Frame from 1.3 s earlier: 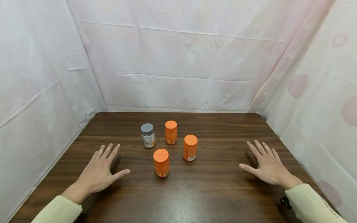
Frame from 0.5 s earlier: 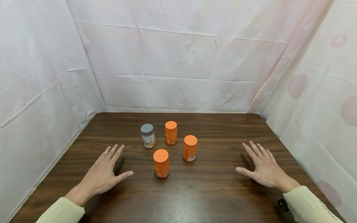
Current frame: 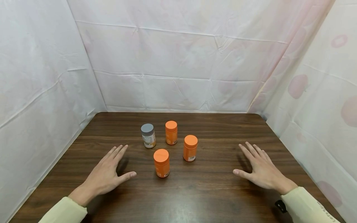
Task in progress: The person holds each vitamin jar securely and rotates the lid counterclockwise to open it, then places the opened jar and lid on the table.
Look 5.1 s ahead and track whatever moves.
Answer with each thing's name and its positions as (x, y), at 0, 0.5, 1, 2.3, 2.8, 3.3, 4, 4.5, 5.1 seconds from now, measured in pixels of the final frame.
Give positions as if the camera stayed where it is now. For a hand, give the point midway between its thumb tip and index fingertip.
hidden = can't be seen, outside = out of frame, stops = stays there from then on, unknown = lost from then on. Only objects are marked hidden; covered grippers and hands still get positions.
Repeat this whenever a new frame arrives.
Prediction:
right hand: (238, 158) (234, 159) (231, 161) (223, 166) (220, 166) (218, 167) (217, 168) (216, 169) (214, 169)

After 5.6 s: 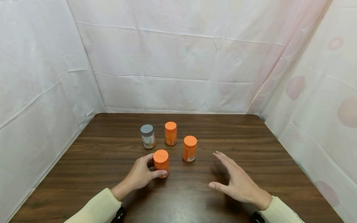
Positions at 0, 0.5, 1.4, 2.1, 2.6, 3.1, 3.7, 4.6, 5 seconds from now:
orange vitamin jar with orange lid: (161, 164) (163, 165) (168, 167) (173, 168) (175, 170) (178, 171) (182, 172) (187, 174) (187, 174)
left hand: (164, 165) (165, 166) (170, 168) (175, 171) (178, 173) (181, 174) (184, 176) (189, 179) (190, 180)
right hand: (211, 170) (210, 171) (207, 173) (201, 175) (199, 175) (196, 175) (194, 175) (192, 175) (190, 175)

